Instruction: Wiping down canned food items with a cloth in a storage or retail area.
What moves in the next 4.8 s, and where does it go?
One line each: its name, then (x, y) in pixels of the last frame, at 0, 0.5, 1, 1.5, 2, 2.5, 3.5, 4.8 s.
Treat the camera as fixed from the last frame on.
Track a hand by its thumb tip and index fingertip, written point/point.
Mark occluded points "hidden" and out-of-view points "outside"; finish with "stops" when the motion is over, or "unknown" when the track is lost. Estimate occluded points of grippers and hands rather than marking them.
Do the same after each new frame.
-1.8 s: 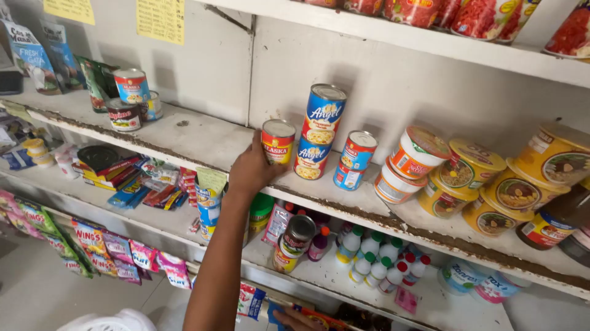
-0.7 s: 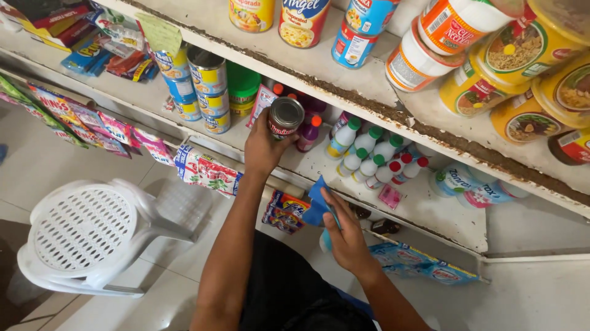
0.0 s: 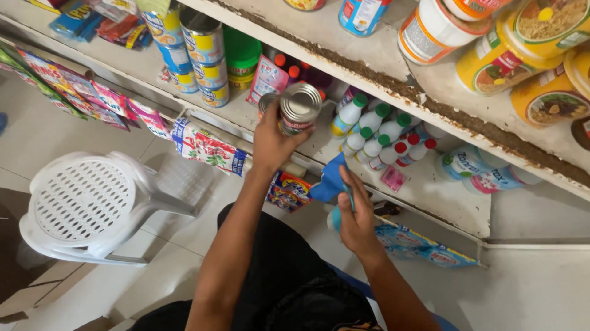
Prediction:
dark brown labeled food can: (300, 109) (316, 133) (320, 132) (319, 139) stops
red and yellow Alaska milk can: (268, 106) (268, 106) (268, 106) (268, 106) (272, 115) (282, 208) outside outside
blue, teal and gray cloth: (332, 184) (351, 192) (351, 195) (343, 192) (336, 196) (314, 205) outside outside
left hand: (317, 132)/(283, 96) (325, 154)/(301, 123) (329, 151)/(305, 121) (296, 129)/(255, 102) (291, 130)/(257, 106) (314, 236)/(266, 194) outside outside
right hand: (342, 195)/(340, 168) (361, 202)/(362, 176) (360, 204)/(360, 178) (355, 201)/(352, 176) (346, 204)/(343, 180) (318, 241)/(310, 197) outside outside/(223, 313)

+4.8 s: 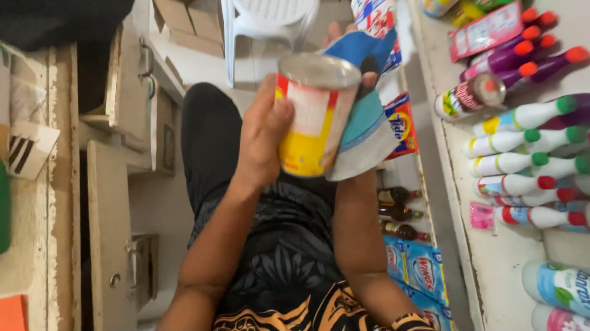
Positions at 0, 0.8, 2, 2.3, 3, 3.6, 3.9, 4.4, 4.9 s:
red and yellow Alaska milk can: (313, 115) (312, 128) (287, 129) (245, 106) (314, 132) (351, 113) (341, 140) (320, 112) (311, 157)
blue, teal and gray cloth: (363, 115) (348, 127) (314, 101) (273, 155) (299, 187) (365, 157) (378, 167) (346, 146) (349, 168)
left hand: (286, 100)/(308, 86) (296, 99)/(300, 65) (280, 139)/(289, 63) (170, 93)/(245, 54) (285, 137)/(291, 42) (357, 153)/(305, 66) (352, 182)/(343, 82) (322, 132)/(296, 45) (315, 181)/(326, 103)
right hand: (340, 100)/(342, 55) (351, 134)/(382, 43) (329, 145)/(334, 66) (284, 158)/(289, 88) (298, 173)/(330, 105) (415, 111)/(387, 74) (421, 102)/(383, 102) (374, 118)/(364, 66) (375, 128)/(337, 79)

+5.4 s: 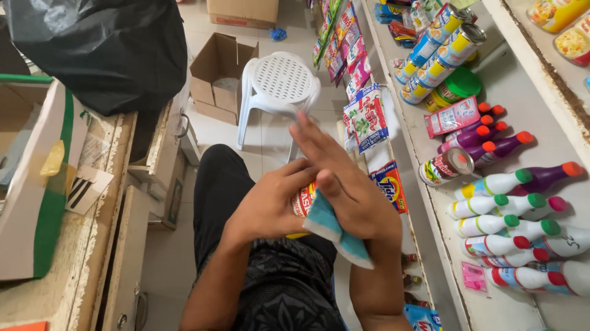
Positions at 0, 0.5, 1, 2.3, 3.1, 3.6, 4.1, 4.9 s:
red and yellow Alaska milk can: (304, 204) (284, 172) (294, 173) (306, 177) (311, 173) (323, 187) (297, 178) (291, 170)
blue, teal and gray cloth: (330, 225) (307, 163) (316, 154) (323, 158) (328, 152) (349, 171) (320, 168) (309, 177)
left hand: (320, 223)/(323, 177) (315, 182)/(297, 126) (323, 199)/(305, 141) (336, 194)/(315, 153) (337, 203)/(320, 138) (346, 224)/(331, 152) (330, 192)/(313, 142) (322, 188)/(315, 140)
right hand: (316, 176)/(289, 133) (306, 192)/(310, 156) (324, 194)/(315, 168) (357, 195)/(332, 177) (339, 165)/(327, 144) (349, 197)/(351, 190) (337, 229)/(308, 161) (328, 198)/(316, 156)

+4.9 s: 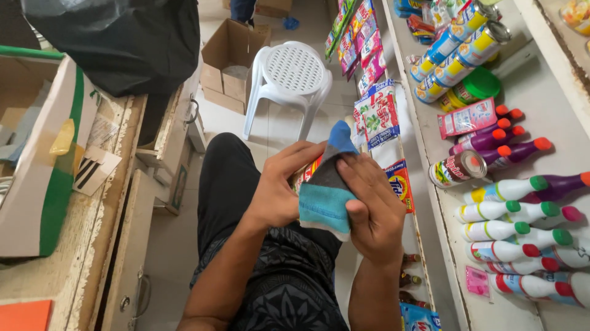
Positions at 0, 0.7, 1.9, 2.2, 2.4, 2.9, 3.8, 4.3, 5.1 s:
red and yellow Alaska milk can: (309, 175) hidden (301, 162) (337, 187) (348, 190) (327, 172) (354, 186) (326, 175) (350, 171)
blue, teal and gray cloth: (329, 184) (332, 178) (326, 193) (365, 155) (382, 161) (329, 209) (384, 166) (342, 188) (364, 184)
left hand: (339, 196)/(336, 147) (339, 196)/(334, 147) (288, 176)/(286, 122) (327, 214)/(330, 142) (342, 214)/(345, 143) (323, 193)/(313, 128) (366, 213)/(357, 138) (300, 162)/(337, 129) (344, 168)/(339, 127)
right hand: (348, 207)/(337, 163) (354, 206)/(339, 157) (294, 218)/(329, 168) (367, 220)/(384, 161) (363, 232)/(395, 181) (317, 219)/(345, 168) (371, 215)/(377, 186) (330, 196)/(351, 146) (361, 188)/(380, 149)

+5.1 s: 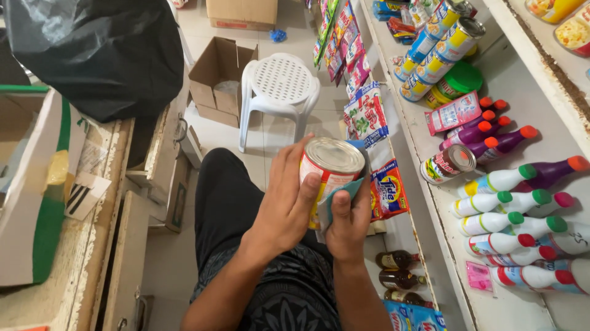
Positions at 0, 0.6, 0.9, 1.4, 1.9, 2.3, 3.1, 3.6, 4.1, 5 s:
red and yellow Alaska milk can: (329, 177) (333, 173) (330, 172) (331, 172) (332, 173) (332, 173) (308, 166) (281, 173) (319, 177) (330, 184)
blue, teal and gray cloth: (346, 188) (358, 180) (357, 178) (358, 179) (358, 180) (359, 180) (324, 196) (323, 184) (346, 179) (308, 246)
left hand: (319, 176)/(313, 134) (335, 184)/(317, 136) (333, 180)/(316, 135) (333, 179)/(316, 137) (335, 180)/(317, 137) (336, 179)/(317, 138) (299, 178)/(290, 134) (250, 186)/(266, 143) (311, 193)/(307, 145) (348, 210)/(311, 151)
right hand: (341, 194)/(359, 150) (333, 185)/(360, 153) (331, 184)/(359, 153) (327, 185)/(357, 152) (333, 187)/(359, 153) (336, 187)/(358, 152) (303, 207)/(339, 159) (291, 235)/(327, 193) (314, 217)/(362, 170) (347, 206)/(336, 181)

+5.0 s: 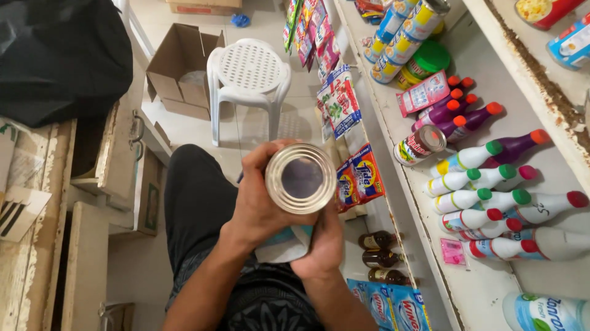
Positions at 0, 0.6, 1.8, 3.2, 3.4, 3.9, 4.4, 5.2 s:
red and yellow Alaska milk can: (300, 181) (293, 191) (266, 193) outside outside outside outside outside
blue, teal and gray cloth: (286, 245) (313, 150) (307, 189) outside outside outside outside outside
left hand: (321, 206)/(276, 149) (304, 231)/(290, 154) (279, 228)/(271, 161) outside outside outside outside outside
right hand: (323, 201)/(311, 176) (337, 222)/(334, 160) (302, 223)/(319, 155) outside outside outside outside outside

